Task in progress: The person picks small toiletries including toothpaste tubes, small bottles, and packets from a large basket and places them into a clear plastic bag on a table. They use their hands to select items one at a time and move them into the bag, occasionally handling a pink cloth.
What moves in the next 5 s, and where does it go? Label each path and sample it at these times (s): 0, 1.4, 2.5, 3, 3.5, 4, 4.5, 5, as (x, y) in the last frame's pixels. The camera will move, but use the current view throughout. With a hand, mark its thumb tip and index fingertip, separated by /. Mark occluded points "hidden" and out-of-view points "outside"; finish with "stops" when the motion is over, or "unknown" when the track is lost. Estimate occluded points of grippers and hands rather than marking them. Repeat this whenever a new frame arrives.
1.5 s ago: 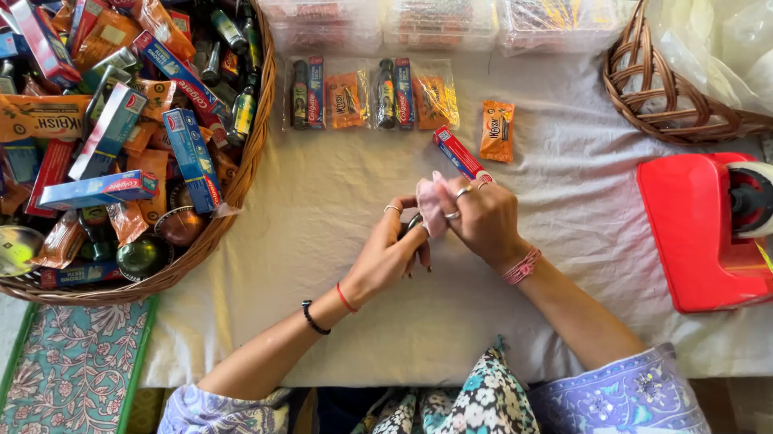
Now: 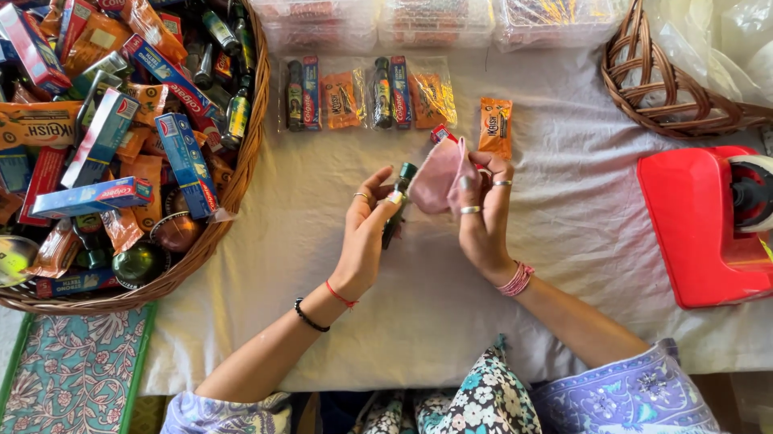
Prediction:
small dark green bottle: (396, 203) (362, 178) (380, 186) (376, 191) (396, 189) (366, 184) (417, 213) (418, 211)
pink cloth: (441, 177) (369, 206) (404, 202) (409, 208) (412, 183) (385, 220) (424, 192) (440, 194)
left hand: (392, 200)/(391, 171) (344, 173)/(367, 152) (368, 182)/(390, 162) (360, 182)/(389, 165) (378, 192)/(420, 183) (362, 177)/(369, 151) (430, 220)/(431, 206) (423, 208)/(427, 193)
right hand: (467, 178)/(472, 158) (393, 251)/(373, 213) (401, 241)/(398, 193) (401, 255)/(384, 235) (401, 237)/(393, 189) (397, 254)/(384, 238) (435, 200)/(435, 180) (447, 190)/(447, 172)

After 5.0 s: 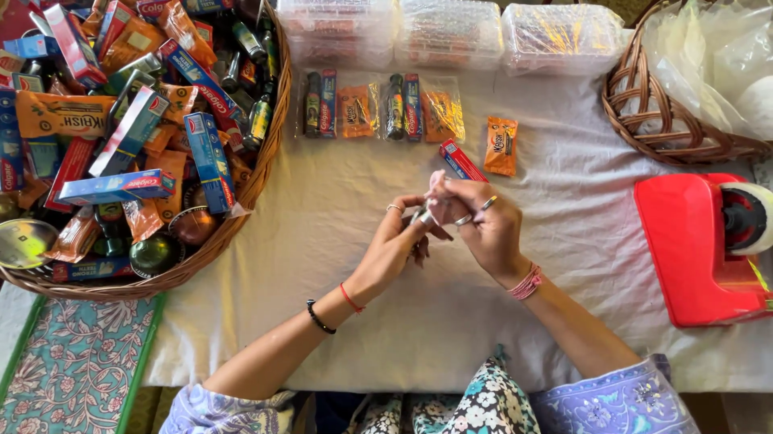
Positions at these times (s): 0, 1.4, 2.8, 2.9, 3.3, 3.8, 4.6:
small dark green bottle: (419, 219) (371, 178) (394, 192) (381, 180) (392, 178) (377, 192) (406, 203)
pink cloth: (442, 203) (404, 225) (418, 229) (415, 222) (397, 191) (402, 198) (426, 194)
left hand: (425, 216)/(428, 203) (354, 175)/(372, 160) (403, 212)/(392, 168) (377, 187)/(364, 151) (375, 196)/(401, 189) (384, 198)/(408, 184) (400, 206)/(401, 169)
right hand: (449, 199)/(450, 181) (421, 229)/(405, 199) (415, 233)/(416, 189) (407, 254)/(395, 210) (393, 244)/(383, 203) (398, 243)/(396, 202) (422, 230)/(423, 191)

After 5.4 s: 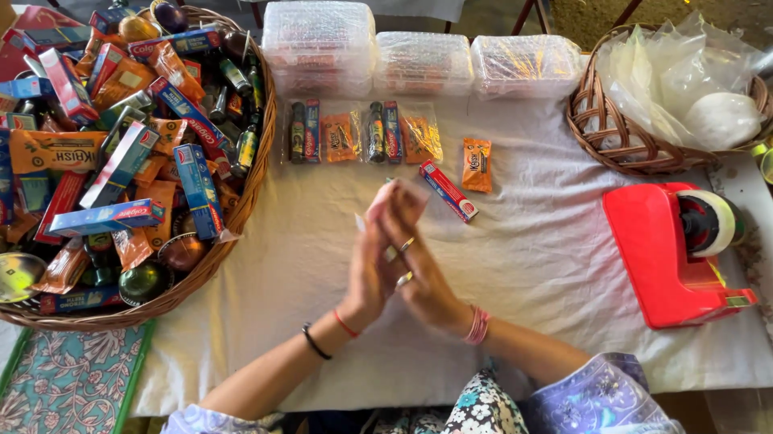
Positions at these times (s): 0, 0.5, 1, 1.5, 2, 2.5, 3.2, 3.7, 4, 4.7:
small dark green bottle: (376, 205) (364, 196) (376, 206) (368, 204) (378, 193) (366, 205) (348, 197) (412, 235) (417, 249) (372, 198)
pink cloth: (396, 201) (368, 227) (388, 221) (382, 238) (390, 211) (377, 247) (374, 249) (426, 228) (436, 230) (387, 225)
left hand: (365, 225)/(389, 190) (329, 196)/(362, 174) (383, 221)/(366, 184) (363, 206)/(385, 190) (370, 209)/(390, 187) (353, 201)/(361, 173) (340, 193)/(350, 176) (412, 238)/(418, 237) (426, 252)/(425, 247) (368, 211)/(364, 181)
right hand: (393, 253)/(385, 204) (376, 274)/(353, 232) (391, 257)/(388, 225) (390, 257)/(382, 233) (388, 249)/(375, 219) (386, 261)/(375, 239) (400, 269)/(376, 245) (443, 210)/(433, 222) (451, 199)/(449, 226) (403, 269)/(380, 247)

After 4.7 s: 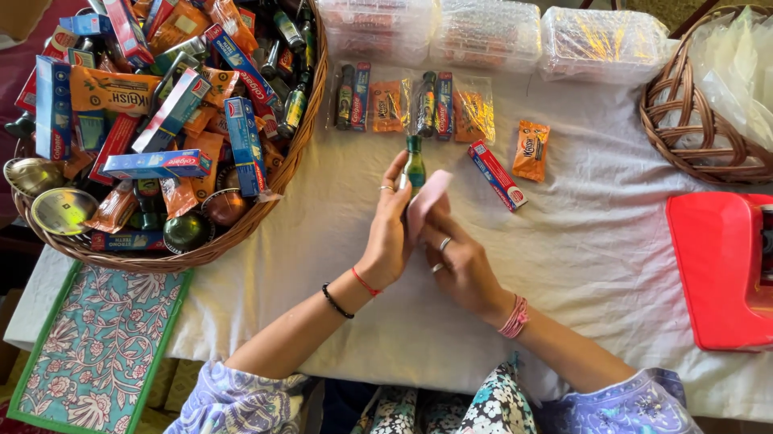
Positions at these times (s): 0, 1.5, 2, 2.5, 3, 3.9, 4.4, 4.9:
small dark green bottle: (413, 172) (422, 192) (420, 201) (412, 192) (424, 190) (433, 178) stops
pink cloth: (426, 203) (436, 203) (440, 197) (422, 229) (499, 177) (529, 187) stops
red and blue toothpaste box: (496, 175) hidden hidden hidden (476, 167) (453, 209) (450, 200) (452, 198)
small orange packet: (530, 151) (530, 151) (530, 151) (530, 151) (513, 142) (456, 178) stops
left hand: (408, 186)/(406, 154) (410, 187)/(418, 154) (407, 193)/(422, 165) (397, 174)/(439, 178) (420, 195)/(415, 157) (477, 238)/(469, 177) stops
right hand: (437, 250)/(416, 225) (435, 242)/(433, 207) (428, 233)/(436, 191) (428, 267)/(421, 255) (494, 181)/(501, 162) (596, 132)/(600, 127) unknown

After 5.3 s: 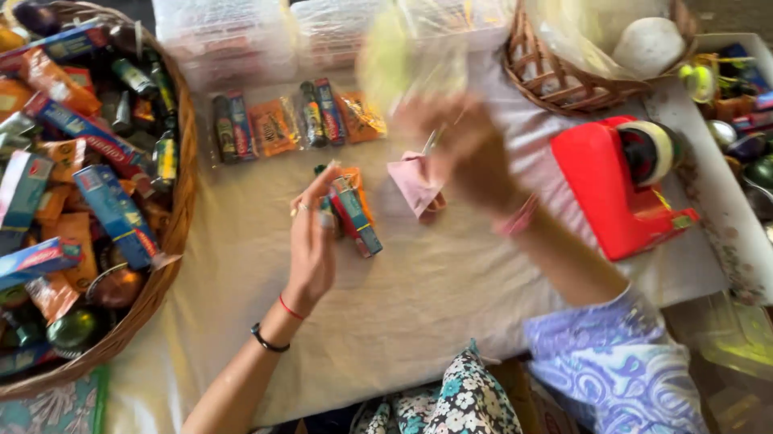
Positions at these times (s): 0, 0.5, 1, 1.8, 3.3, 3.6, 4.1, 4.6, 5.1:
small dark green bottle: (327, 203) (327, 203) (327, 203) (327, 203) (327, 203) (327, 203) (327, 203) (339, 188) (369, 121)
clear plastic bag: (411, 70) (347, 145) (379, 194) (375, 221) (340, 203) (334, 197) (305, 187) (312, 181) (362, 213)
left hand: (332, 213)/(330, 168) (329, 208)/(308, 160) (340, 217)/(339, 172) (333, 190)/(339, 188) (276, 179)/(290, 182) (267, 179)/(284, 184) (236, 172)/(255, 171) (270, 172)/(282, 181) (331, 188)/(339, 186)
right hand: (436, 128)/(414, 111) (392, 213)/(364, 189) (404, 173)/(411, 132) (407, 169)/(408, 176) (376, 233)/(370, 212) (381, 232)/(376, 202) (368, 176)/(367, 164) (360, 138)/(349, 132) (428, 89)/(429, 61)

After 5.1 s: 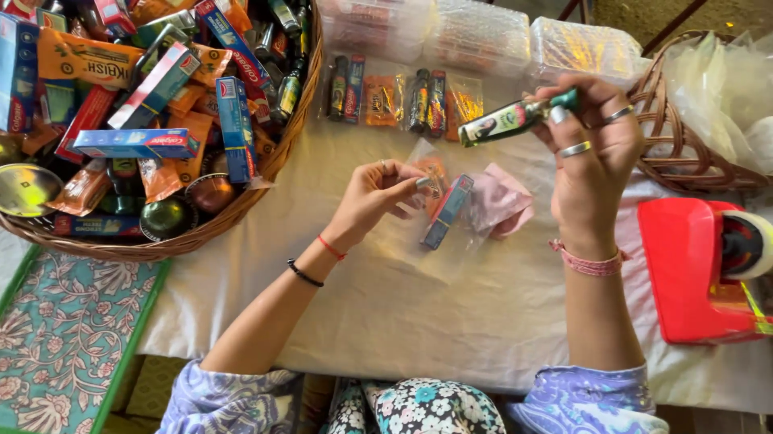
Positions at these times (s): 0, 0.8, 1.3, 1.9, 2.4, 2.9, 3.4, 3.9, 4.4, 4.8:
small dark green bottle: (513, 118) (523, 142) (514, 151) (466, 177) (425, 202) (401, 223) (370, 187) (380, 195) (396, 211) (397, 215)
red and blue toothpaste box: (446, 212) (446, 212) (446, 212) (446, 212) (446, 212) (446, 212) (446, 212) (502, 152) (505, 141) (498, 178)
clear plastic bag: (435, 211) (444, 214) (448, 217) (468, 238) (448, 245) (439, 232) (412, 180) (418, 198) (436, 214) (435, 217)
left hand: (416, 178)/(421, 179) (422, 187)/(424, 187) (424, 189)/(424, 188) (441, 215)/(444, 201) (433, 194)/(441, 192) (417, 182)/(427, 180) (386, 161)/(393, 161) (396, 173)/(406, 161) (415, 190)/(430, 178) (419, 197)/(430, 183)
right hand: (561, 110)/(570, 85) (560, 133)/(557, 107) (555, 140)/(557, 113) (501, 148)/(498, 123) (455, 170)/(459, 160) (438, 194)/(429, 184) (480, 184)/(470, 162) (502, 173)/(501, 154) (505, 152)/(504, 132) (504, 187)/(492, 157)

